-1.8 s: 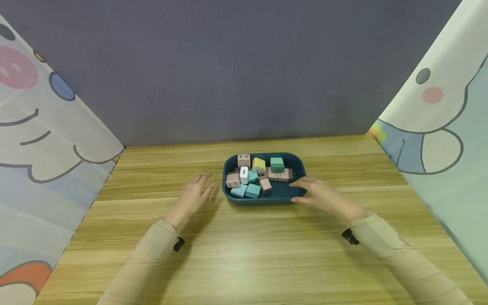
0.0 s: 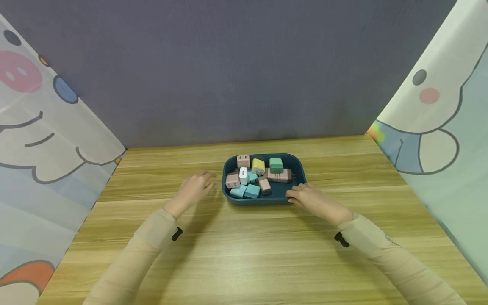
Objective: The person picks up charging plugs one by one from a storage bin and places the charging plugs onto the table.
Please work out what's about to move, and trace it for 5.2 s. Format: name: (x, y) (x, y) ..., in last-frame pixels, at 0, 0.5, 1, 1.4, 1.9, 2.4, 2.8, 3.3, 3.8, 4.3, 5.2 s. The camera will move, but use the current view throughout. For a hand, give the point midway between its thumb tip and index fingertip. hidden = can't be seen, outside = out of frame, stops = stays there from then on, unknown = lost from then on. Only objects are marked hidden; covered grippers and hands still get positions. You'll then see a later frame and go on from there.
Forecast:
white charging plug: (243, 175) (243, 175) (243, 175) (243, 175) hidden hidden hidden hidden hidden (247, 170) (224, 157)
left hand: (214, 180) (225, 175) (239, 174) (247, 175) (252, 180) (251, 182) (249, 182) (247, 181) (245, 183) (246, 176) (222, 159)

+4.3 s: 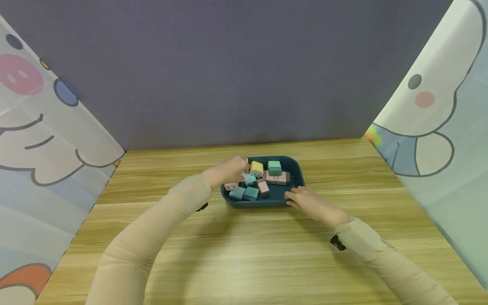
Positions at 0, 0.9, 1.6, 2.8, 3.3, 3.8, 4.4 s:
white charging plug: (246, 172) (223, 159) (212, 158) (212, 164) (211, 167) stops
left hand: (245, 178) (221, 161) (210, 159) (209, 165) (208, 168) (207, 170) (205, 172)

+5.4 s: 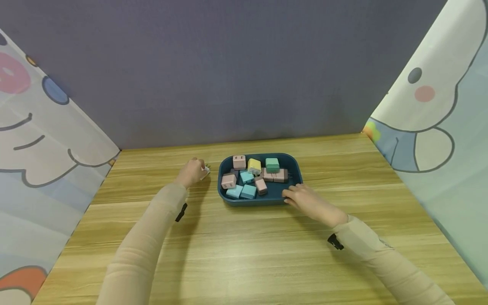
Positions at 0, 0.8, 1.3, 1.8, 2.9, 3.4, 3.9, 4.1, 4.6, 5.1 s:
left hand: (202, 171) (213, 166) (222, 165) (233, 172) (236, 180) (234, 185) (236, 184) (237, 184) (238, 183) (234, 181)

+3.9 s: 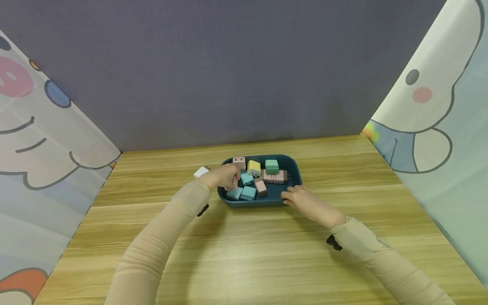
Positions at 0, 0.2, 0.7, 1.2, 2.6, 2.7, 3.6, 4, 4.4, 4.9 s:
pink dual-port charging plug: (230, 184) (230, 184) (232, 182) (230, 180) (208, 171) (206, 170) (190, 170) (188, 171) (186, 173) (185, 175)
left hand: (236, 186) (236, 186) (237, 184) (234, 182) (206, 174) (204, 173) (188, 173) (185, 175) (183, 176) (181, 177)

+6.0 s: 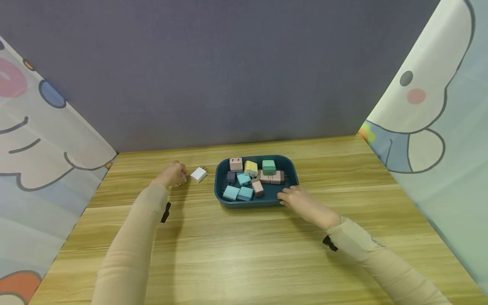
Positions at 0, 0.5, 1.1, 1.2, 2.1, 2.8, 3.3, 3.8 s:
left hand: (179, 179) (180, 180) (183, 180) (182, 180) (183, 174) (188, 174) (195, 169) (206, 164)

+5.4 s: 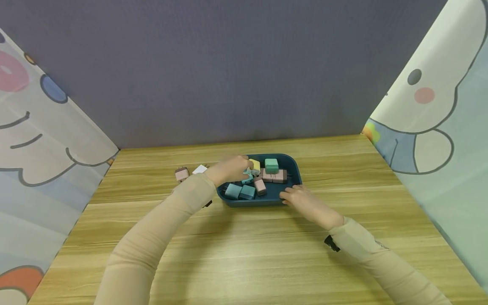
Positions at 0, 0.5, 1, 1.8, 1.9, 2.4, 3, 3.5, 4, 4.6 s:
left hand: (250, 176) (261, 179) (264, 183) (265, 189) (264, 190) (264, 192) (263, 189) (267, 185) (262, 182) (259, 179)

